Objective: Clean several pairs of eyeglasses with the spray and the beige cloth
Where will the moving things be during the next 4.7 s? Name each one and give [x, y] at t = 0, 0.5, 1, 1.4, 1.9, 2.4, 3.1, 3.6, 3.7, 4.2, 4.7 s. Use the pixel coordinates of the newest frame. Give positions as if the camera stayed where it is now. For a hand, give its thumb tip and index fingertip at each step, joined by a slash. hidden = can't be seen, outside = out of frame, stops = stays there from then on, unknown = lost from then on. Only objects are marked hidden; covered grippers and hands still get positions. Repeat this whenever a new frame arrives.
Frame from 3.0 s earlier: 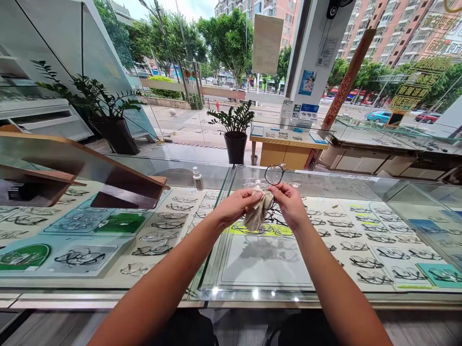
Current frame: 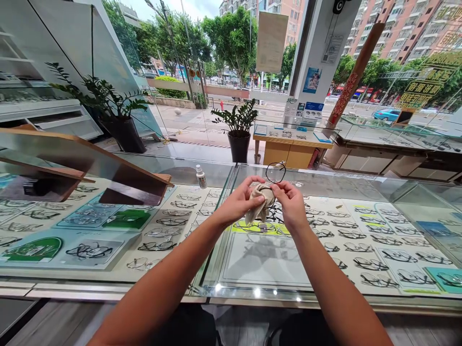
black round-framed eyeglasses: [272, 182] [275, 181] [277, 181] [281, 179] [283, 178] [286, 177] [288, 176] [288, 176] [285, 178] [271, 186] [274, 184]
beige cleaning cloth: [258, 204] [258, 210] [258, 208] [231, 187] [222, 193] [234, 186] [249, 197] [257, 195] [258, 196] [263, 203] [265, 202]
left hand: [269, 199]/[265, 184] [269, 195]/[262, 179] [260, 182]/[256, 177] [227, 167]/[227, 165] [223, 178]/[221, 166] [231, 172]/[236, 169] [247, 188]/[249, 174] [257, 206]/[265, 180] [259, 205]/[267, 183] [268, 200]/[267, 203] [272, 200]/[257, 196]
right hand: [272, 185]/[272, 189] [272, 186]/[272, 189] [275, 185]/[276, 186] [283, 181]/[283, 182] [286, 181]/[286, 180] [287, 179]/[287, 180] [290, 178]/[289, 179] [291, 178]/[289, 179] [287, 180]/[285, 182] [272, 189]/[272, 193] [275, 188]/[274, 192]

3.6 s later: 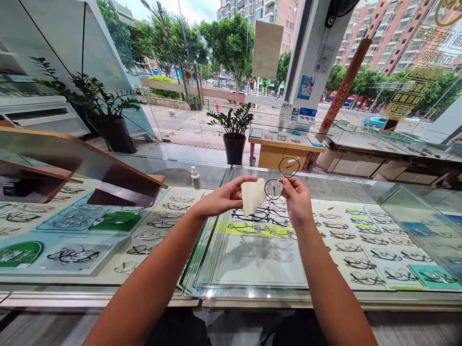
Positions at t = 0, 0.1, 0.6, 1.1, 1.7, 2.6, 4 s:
black round-framed eyeglasses: [282, 178] [278, 180] [265, 187] [268, 185] stops
beige cleaning cloth: [252, 195] [252, 196] [257, 203] [259, 203] [260, 214] [265, 200] [260, 197]
left hand: [251, 206]/[260, 181] [254, 205]/[261, 185] [262, 200]/[261, 203] [266, 201]/[252, 197] [270, 199]/[254, 211] [268, 199]/[268, 199] [262, 188]/[257, 189]
right hand: [284, 179]/[282, 181] [280, 181]/[279, 183] [266, 190]/[266, 194] [268, 189]/[268, 193] [270, 188]/[271, 191] [271, 186]/[269, 187] [268, 187]/[268, 188]

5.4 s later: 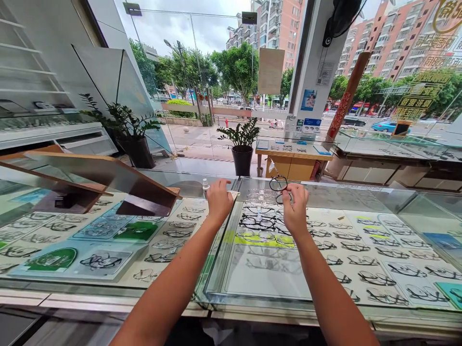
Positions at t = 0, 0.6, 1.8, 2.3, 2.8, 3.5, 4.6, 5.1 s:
black round-framed eyeglasses: [279, 188] [275, 190] [273, 193] [273, 192] [265, 195] [286, 168] [267, 153] [266, 151]
beige cleaning cloth: [232, 196] [232, 199] [217, 202] [203, 221] [162, 241] stops
left hand: [227, 195]/[231, 186] [230, 194]/[227, 196] [214, 181]/[219, 187] [182, 204]/[194, 197] [232, 194]/[236, 173] [276, 187]/[269, 149] [254, 165]/[247, 144] [251, 163]/[241, 143]
right hand: [286, 192]/[282, 192] [282, 194]/[279, 195] [279, 196]/[276, 196] [279, 196]/[277, 196] [273, 195]/[271, 196] [287, 162]/[288, 172] [281, 167]/[292, 143] [279, 166]/[290, 149]

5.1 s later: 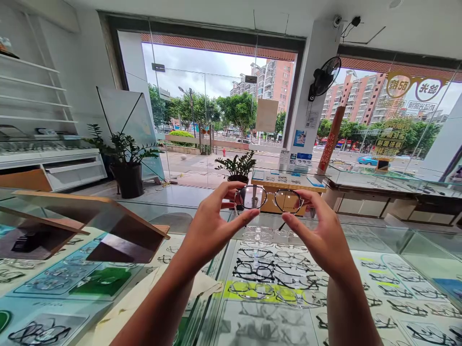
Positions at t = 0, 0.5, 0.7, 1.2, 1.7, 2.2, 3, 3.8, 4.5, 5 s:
left hand: [257, 210]/[247, 188] [259, 211]/[250, 187] [259, 210]/[250, 187] [259, 209]/[250, 186] [262, 208]/[251, 183] stops
right hand: [284, 214]/[293, 195] [286, 213]/[295, 196] [286, 213]/[296, 196] [287, 212]/[297, 197] [288, 211]/[298, 194] [290, 210]/[297, 191] [290, 210]/[297, 192] [290, 207]/[303, 191] [291, 208]/[301, 191] [290, 208]/[299, 191]

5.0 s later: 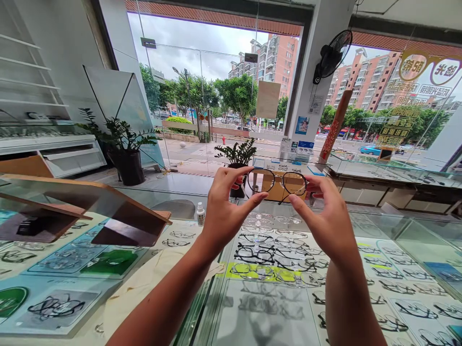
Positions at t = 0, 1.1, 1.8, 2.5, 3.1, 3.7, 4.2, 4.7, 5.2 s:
black round-framed eyeglasses: [277, 182] [282, 194] [282, 199] [282, 188] [275, 193] [266, 187] [266, 193] [289, 214] [288, 221]
left hand: [266, 194]/[254, 168] [269, 202]/[270, 179] [271, 210]/[269, 172] [264, 188]/[263, 188] [248, 177]/[253, 175] [275, 196]/[273, 201] [271, 194]/[267, 199] [290, 213]/[289, 213] [293, 221]/[293, 221]
right hand: [293, 196]/[302, 178] [286, 196]/[283, 195] [284, 199]/[283, 200] [287, 193]/[287, 189] [277, 194]/[280, 196] [273, 194]/[272, 196] [275, 199]/[280, 204] [337, 209]/[344, 227] [329, 213]/[337, 228]

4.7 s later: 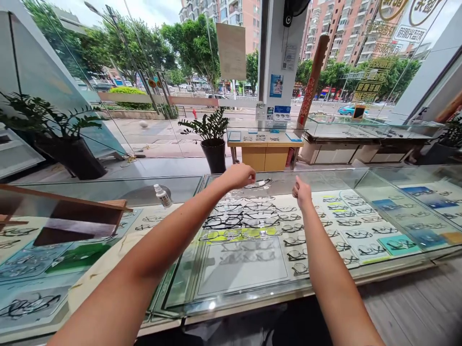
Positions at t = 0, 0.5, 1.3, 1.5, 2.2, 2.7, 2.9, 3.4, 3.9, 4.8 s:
black round-framed eyeglasses: [256, 184] [259, 190] [254, 194] [254, 194] [254, 194] [254, 194] [254, 194] [254, 194] hidden hidden
clear-framed eyeglasses: hidden hidden hidden [264, 177] [215, 190] [222, 193] [222, 193] [220, 197] [228, 196] [221, 195]
left hand: [251, 183]/[251, 183] [260, 190]/[260, 189] [258, 187]/[259, 185] [259, 181]/[258, 181] [212, 193]/[212, 195] [220, 203]/[221, 204] [220, 202]/[221, 204] [218, 203]/[218, 207] [224, 205]/[224, 209] [212, 197]/[214, 199]
right hand: [296, 173]/[302, 188] [291, 177]/[298, 189] [293, 176]/[297, 190] [298, 175]/[298, 190] [242, 182]/[250, 201] [223, 203]/[227, 205] [224, 203]/[227, 203] [247, 188]/[248, 187] [232, 201]/[236, 193] [225, 203]/[227, 193]

